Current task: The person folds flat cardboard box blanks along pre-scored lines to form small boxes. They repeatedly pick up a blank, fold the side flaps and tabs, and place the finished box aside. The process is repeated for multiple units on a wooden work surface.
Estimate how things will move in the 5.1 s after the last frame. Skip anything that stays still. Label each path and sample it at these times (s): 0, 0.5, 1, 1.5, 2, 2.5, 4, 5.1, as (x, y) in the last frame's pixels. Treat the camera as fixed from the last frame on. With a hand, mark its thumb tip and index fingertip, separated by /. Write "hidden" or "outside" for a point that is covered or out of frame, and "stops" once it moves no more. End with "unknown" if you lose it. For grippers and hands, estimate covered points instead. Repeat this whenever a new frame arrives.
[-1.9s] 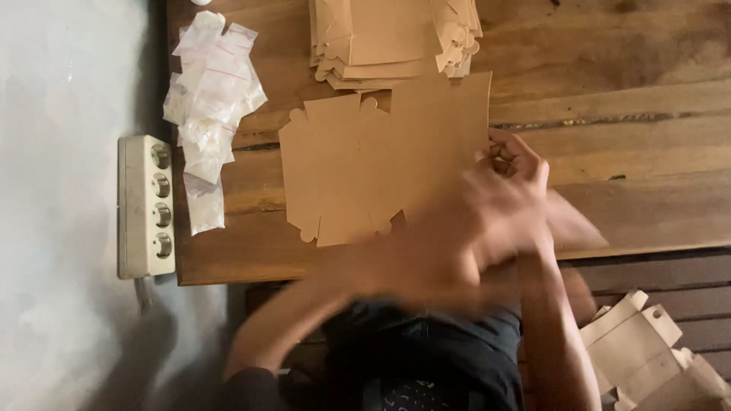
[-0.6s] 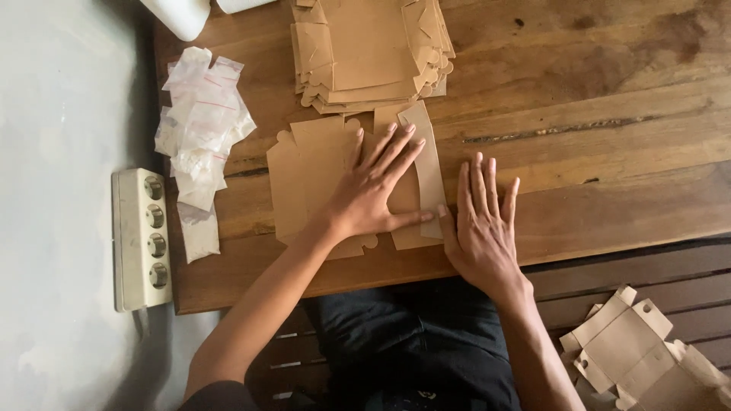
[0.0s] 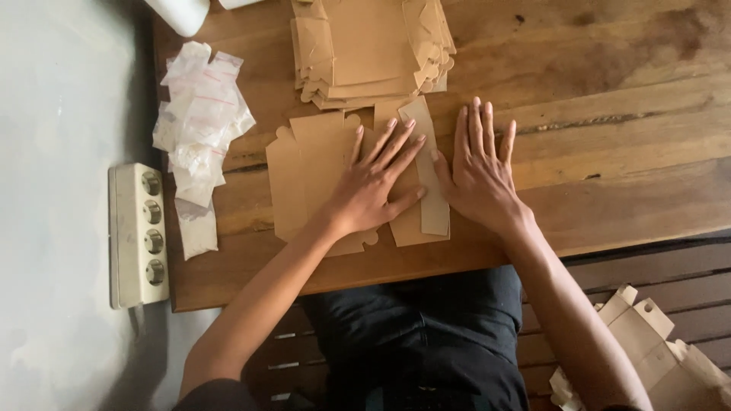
left hand: (425, 192)/(426, 138) (426, 192)/(417, 138) (426, 190)/(415, 159) stops
right hand: (434, 154)/(464, 110) (430, 133)/(460, 89) (441, 199)/(466, 148) (432, 150)/(457, 101) (430, 139)/(457, 91) (437, 192)/(463, 143) stops

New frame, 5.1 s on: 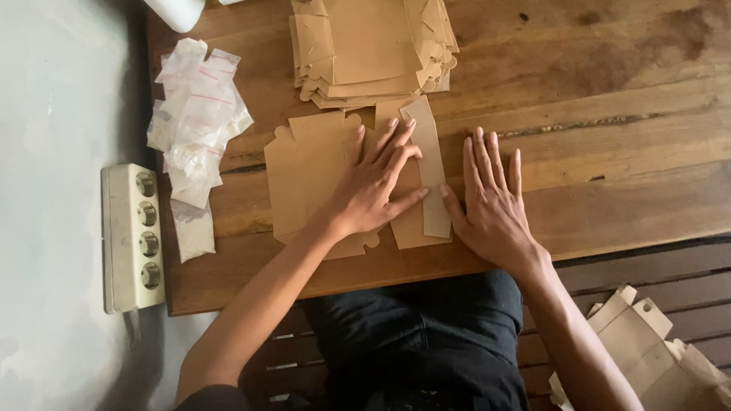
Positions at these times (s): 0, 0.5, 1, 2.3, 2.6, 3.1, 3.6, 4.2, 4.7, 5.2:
flat brown cardboard box blank: (359, 178) (360, 179) (359, 181) (360, 179) (359, 179) (360, 179) (360, 178) (360, 179) (365, 178) (387, 181)
left hand: (429, 194)/(418, 159) (429, 193)/(419, 160) (429, 192)/(415, 158) (429, 193)/(419, 159) (428, 193)/(418, 157) (429, 193)/(416, 159) (428, 192)/(418, 159) (428, 192)/(417, 158) (396, 173)/(398, 146) (280, 94)/(284, 86)
right hand: (441, 191)/(467, 140) (438, 182)/(465, 132) (430, 112)/(459, 70) (441, 186)/(461, 138) (436, 150)/(455, 104) (432, 129)/(450, 82) (440, 183)/(453, 135) (434, 159)/(450, 112) (446, 156)/(416, 148) (494, 138)/(480, 138)

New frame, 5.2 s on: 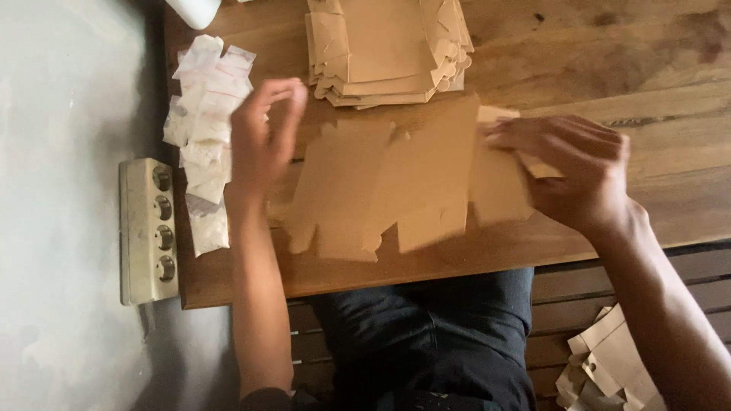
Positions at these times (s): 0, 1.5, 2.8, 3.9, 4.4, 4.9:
flat brown cardboard box blank: (402, 183) (395, 141) (400, 149) stops
left hand: (300, 96)/(302, 88) (433, 233)/(424, 144) (452, 222)/(436, 141) (452, 225)/(437, 143) stops
right hand: (510, 142)/(496, 143) (487, 239)/(491, 202) (466, 221)/(511, 176) (464, 224)/(508, 176) (454, 190)/(501, 140) (459, 234)/(504, 186)

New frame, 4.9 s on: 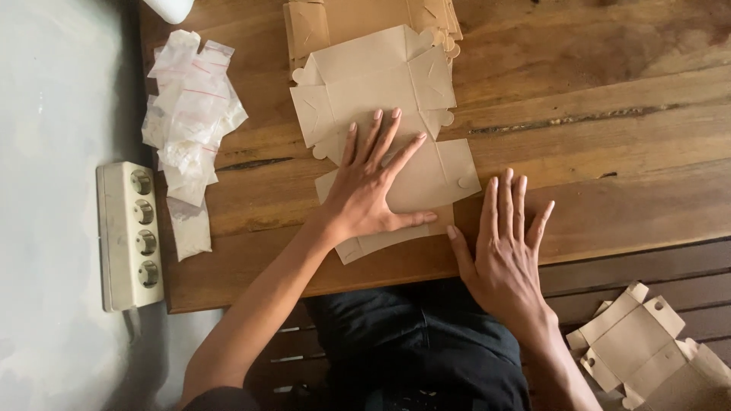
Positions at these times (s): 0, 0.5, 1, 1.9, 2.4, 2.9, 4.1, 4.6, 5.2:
left hand: (435, 227)/(422, 135) (435, 228)/(423, 135) (428, 232)/(425, 137) (430, 230)/(424, 136) (427, 229)/(423, 139) (333, 245)/(316, 233) (351, 247)/(329, 227) (340, 214)/(314, 192) (349, 244)/(317, 216)
right hand: (445, 232)/(493, 181) (440, 202)/(489, 151) (440, 201)/(483, 149) (439, 194)/(482, 144) (441, 222)/(479, 169) (429, 258)/(406, 196) (380, 265)/(358, 228) stops

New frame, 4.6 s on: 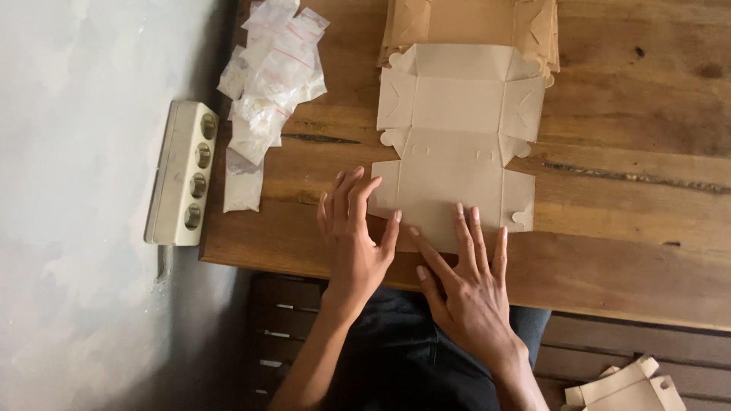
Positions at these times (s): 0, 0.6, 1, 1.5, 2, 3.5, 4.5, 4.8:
left hand: (395, 210)/(378, 182) (397, 242)/(374, 206) (398, 228)/(378, 194) (400, 243)/(381, 207) (402, 229)/(381, 193) (405, 231)/(394, 194) (398, 232)/(415, 221) (394, 246)/(400, 229)
right hand: (422, 269)/(411, 229) (422, 269)/(413, 228) (421, 269)/(413, 228) (421, 269)/(413, 228) (422, 269)/(413, 227) (422, 268)/(416, 225) (528, 262)/(502, 235) (528, 260)/(526, 248)

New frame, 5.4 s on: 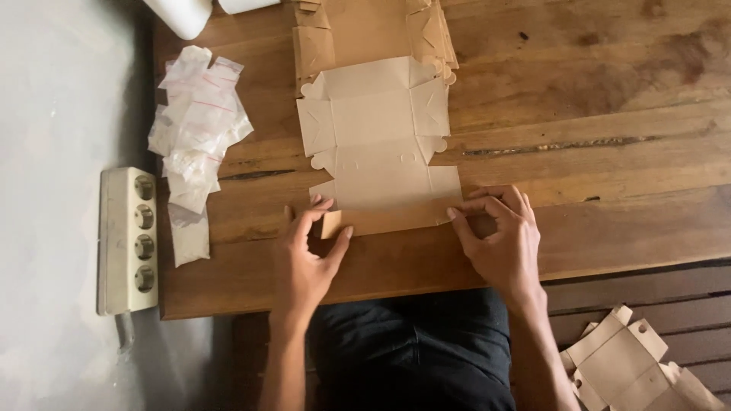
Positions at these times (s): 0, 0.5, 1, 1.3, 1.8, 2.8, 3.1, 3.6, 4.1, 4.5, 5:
left hand: (353, 228)/(334, 220) (405, 247)/(364, 208) (419, 255)/(417, 215) (425, 258)/(418, 215) (426, 257)/(416, 214) (430, 248)/(413, 223) (425, 249)/(414, 219) stops
right hand: (450, 212)/(460, 211) (414, 233)/(428, 214) (432, 238)/(427, 212) (433, 220)/(461, 175) (418, 187)/(461, 139) (417, 196)/(459, 141) (417, 197)/(458, 142) (433, 241)/(475, 195) (417, 194)/(464, 145) (424, 218)/(467, 168) (421, 216)/(465, 165)

